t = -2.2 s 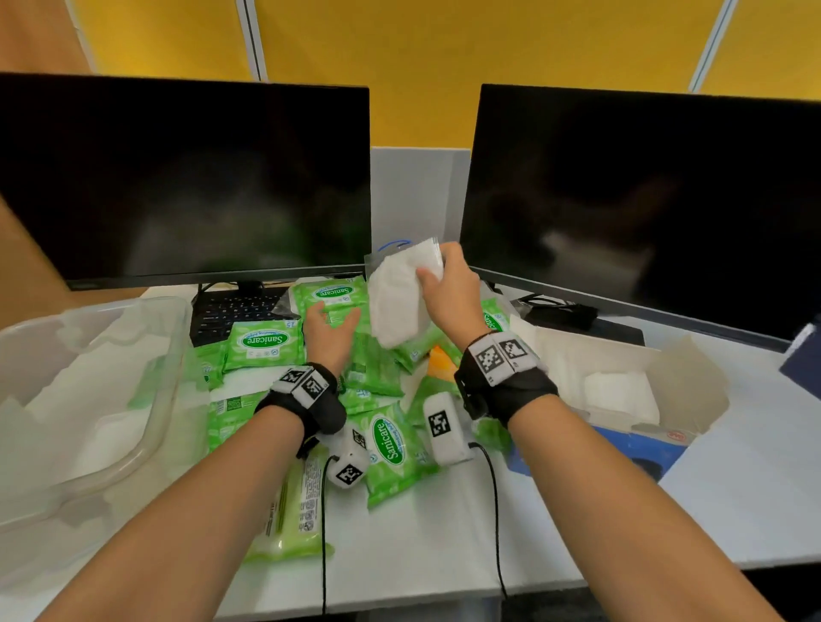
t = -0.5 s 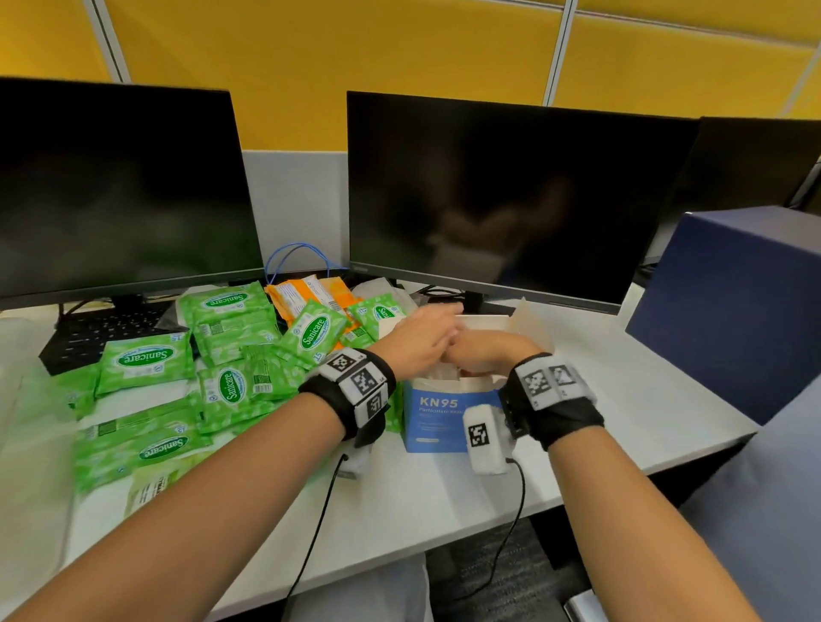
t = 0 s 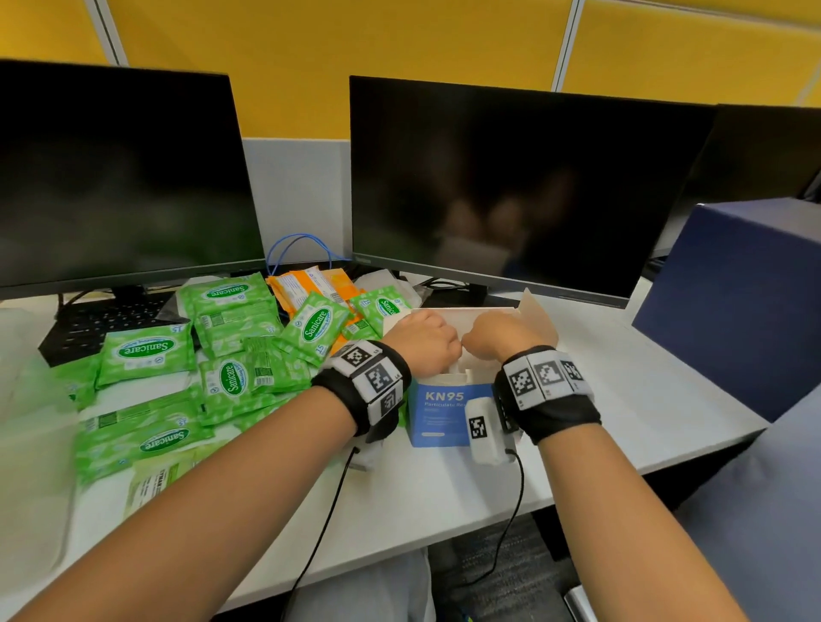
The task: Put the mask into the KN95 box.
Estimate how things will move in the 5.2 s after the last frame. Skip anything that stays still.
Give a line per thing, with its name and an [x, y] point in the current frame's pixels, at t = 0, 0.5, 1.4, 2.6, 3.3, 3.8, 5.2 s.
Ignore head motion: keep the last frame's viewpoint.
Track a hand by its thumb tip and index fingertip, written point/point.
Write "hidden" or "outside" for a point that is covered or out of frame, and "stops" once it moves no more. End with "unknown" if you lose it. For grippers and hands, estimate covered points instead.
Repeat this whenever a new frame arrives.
left hand: [453, 340]/[453, 338] [452, 340]/[450, 332] [447, 345]/[476, 320] [464, 334]/[453, 342] [462, 341]/[453, 345] [465, 342]/[453, 345] [448, 302]/[454, 289]
right hand: [470, 340]/[485, 340] [456, 358]/[473, 337] [484, 341]/[489, 342] [469, 357]/[481, 355] [471, 363]/[482, 350] [467, 356]/[483, 348] [445, 318]/[453, 338]

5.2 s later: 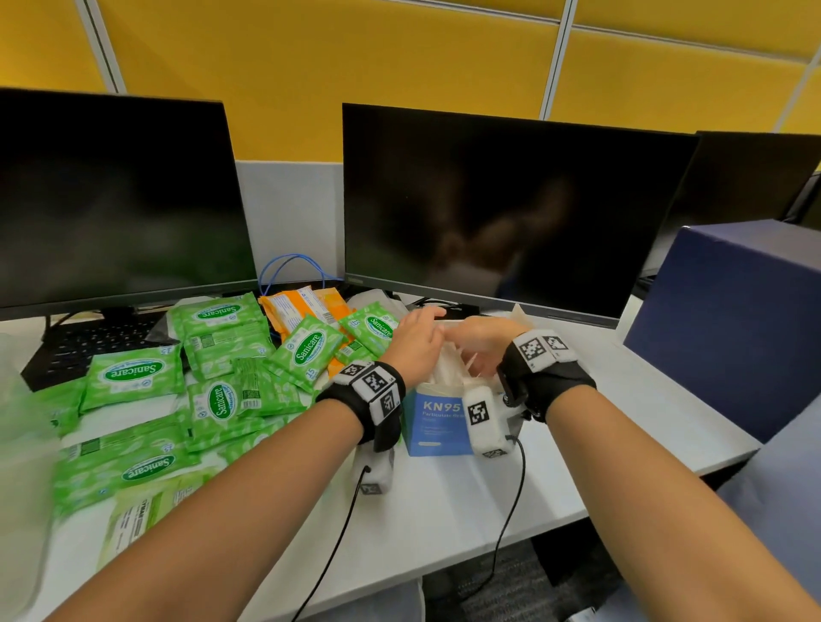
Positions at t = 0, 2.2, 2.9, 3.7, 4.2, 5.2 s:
white wrapped mask: hidden [146, 319] [292, 318] [291, 319] [274, 298] [410, 269]
white wrapped mask: [373, 300] [373, 300] [373, 300] [341, 295] [323, 274] [511, 304]
blue KN95 box: [452, 405] [477, 383] stops
left hand: [439, 324]/[445, 311] [194, 337]/[189, 341] [271, 339]/[283, 346] [273, 343]/[282, 349] [264, 319]/[250, 296] [451, 331]/[412, 301]
right hand: [436, 341]/[445, 361] [345, 313]/[363, 308] [380, 321]/[389, 324] [342, 310]/[340, 312] [331, 232]/[332, 233] [523, 246]/[535, 257]

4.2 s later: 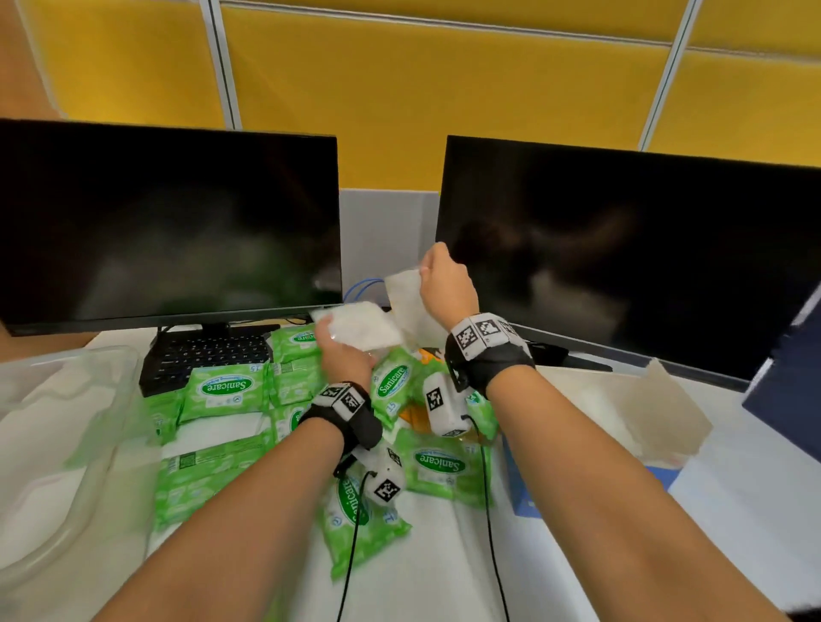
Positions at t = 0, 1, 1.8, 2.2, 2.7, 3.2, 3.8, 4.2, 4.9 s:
white wrapped mask: [361, 326] [510, 310] [490, 279] [608, 335] [586, 385] [552, 385] [585, 386] hidden hidden
white wrapped mask: [410, 305] [644, 366] hidden hidden hidden hidden hidden hidden hidden
blue KN95 box: [616, 442] [616, 442] [616, 442] [616, 442] [569, 478] [557, 472] [560, 468] [549, 465] [659, 438]
left hand: [350, 347]/[338, 322] [554, 383]/[509, 344] [476, 315]/[482, 291] [550, 334]/[569, 330] [538, 409]/[528, 386] [531, 405]/[519, 378] [516, 401]/[513, 376] [517, 397]/[511, 377] [544, 394]/[539, 370]
right hand: [429, 266]/[427, 266] [659, 299]/[674, 312] [540, 365]/[539, 351] [617, 304]/[619, 299] [592, 356]/[600, 340] [557, 350]/[556, 334] [604, 360]/[609, 327] [537, 406]/[543, 375] [563, 402]/[581, 385]

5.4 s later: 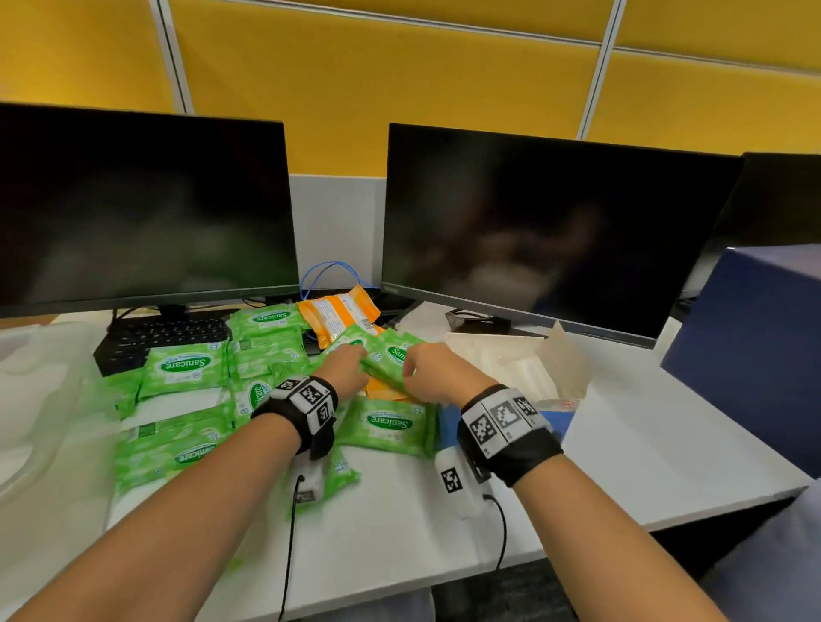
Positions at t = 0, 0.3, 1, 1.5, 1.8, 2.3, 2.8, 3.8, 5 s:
white wrapped mask: [426, 321] [426, 321] [426, 321] [426, 321] [426, 321] [426, 321] [412, 326] hidden [320, 305]
green Sanicare wipes pack: [393, 357] [398, 358] [348, 326] [348, 326] [348, 326] [348, 326] [348, 326] [348, 326] hidden
green Sanicare wipes pack: [346, 346] [352, 345] [351, 349] [351, 353] [351, 354] [354, 357] [357, 363] [355, 365] [348, 364]
orange and white wipes pack: [340, 313] [340, 313] [340, 313] [340, 313] [340, 313] [340, 313] [340, 313] [374, 323] hidden
left hand: [367, 376]/[364, 353] [373, 368]/[354, 339] [375, 369]/[368, 353] [374, 371]/[358, 334] [375, 374]/[360, 332] [372, 375]/[352, 338] [373, 377]/[358, 350] [368, 361]/[343, 333] [297, 297]/[304, 300]
right hand: [410, 370]/[410, 373] [426, 346]/[434, 339] [421, 323]/[437, 326] [418, 338]/[426, 345] [428, 337]/[432, 338] [416, 300]/[415, 303] [421, 339]/[440, 331] [403, 348]/[412, 339] [341, 267]/[344, 271]

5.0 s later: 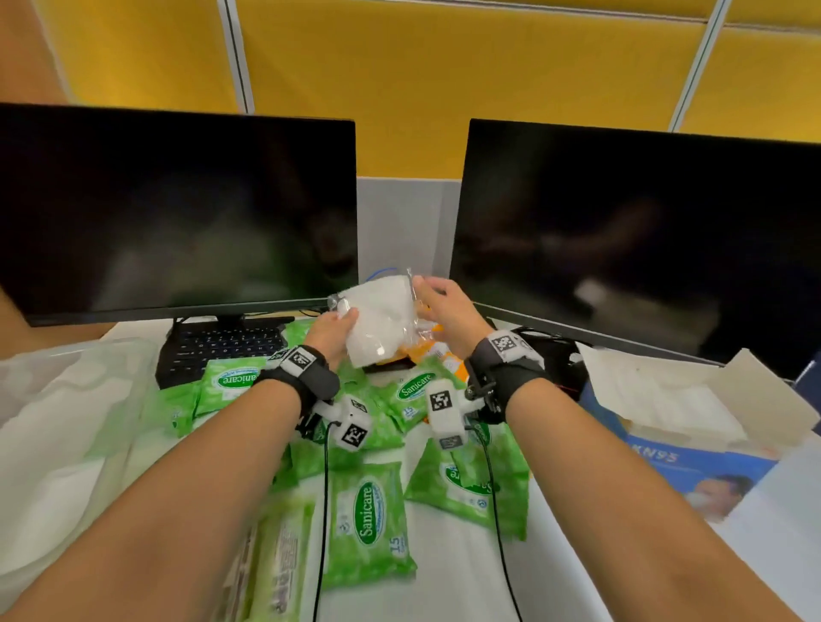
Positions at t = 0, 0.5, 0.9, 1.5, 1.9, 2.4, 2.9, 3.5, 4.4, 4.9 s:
white wrapped mask: [378, 318] [393, 346] [391, 347] [394, 340] [437, 312] [718, 293] [716, 369] [620, 382] hidden hidden
white wrapped mask: hidden hidden hidden [280, 313] [321, 286] [529, 313] [519, 306] [506, 350] [546, 332] [644, 346]
blue KN95 box: [686, 436] [686, 436] [686, 436] [686, 436] [686, 436] [686, 436] [686, 436] [623, 465] [650, 525] [650, 525]
left hand: [359, 312]/[364, 315] [298, 333]/[279, 334] [304, 327]/[297, 327] [278, 313]/[274, 324] [302, 280]/[312, 282] [482, 302]/[482, 281] [559, 342]/[517, 302] [552, 396]/[508, 343] [547, 352]/[541, 318] [582, 346]/[570, 311]
right hand: [411, 282]/[411, 286] [408, 349]/[406, 349] [410, 352]/[407, 351] [409, 346]/[408, 346] [452, 310]/[451, 306] [740, 284]/[749, 277] [724, 364]/[712, 341] [633, 373]/[614, 350] [600, 435]/[588, 406] [678, 350]/[694, 310]

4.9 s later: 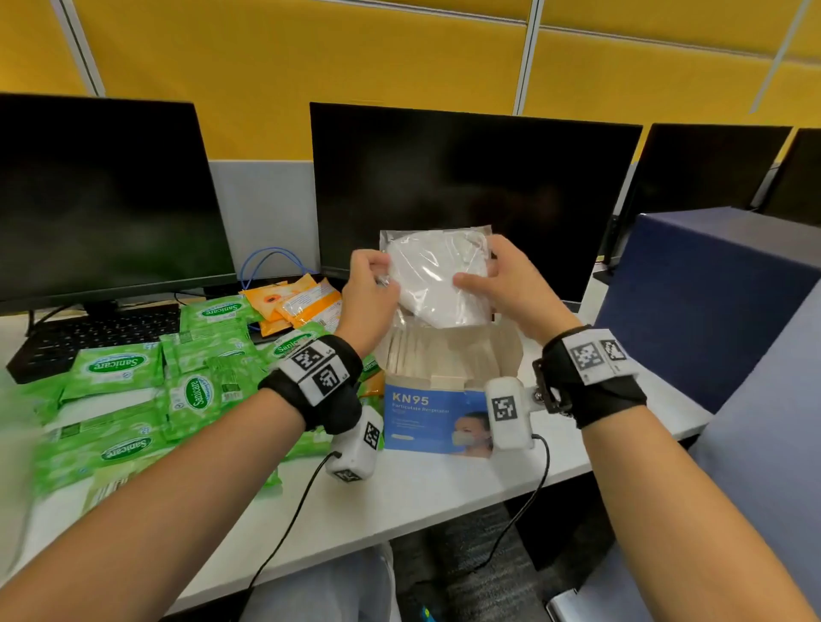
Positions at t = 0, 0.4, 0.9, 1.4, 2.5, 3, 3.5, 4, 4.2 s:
white wrapped mask: [437, 276] [465, 308] [436, 322] hidden hidden hidden hidden hidden hidden
left hand: [396, 282]/[386, 256] [432, 354]/[431, 331] [423, 356]/[422, 330] [416, 355]/[416, 331] [444, 344]/[430, 332] [442, 347]/[452, 334] [425, 340]/[430, 323] [415, 339]/[424, 321] [372, 325]/[384, 316]
right hand: [453, 274]/[468, 245] [484, 281]/[485, 254] [444, 297]/[449, 261] [408, 335]/[419, 310] [463, 353]/[468, 352] [470, 337]/[478, 313] [455, 338]/[462, 317] [445, 333]/[455, 309] [369, 305]/[358, 279]

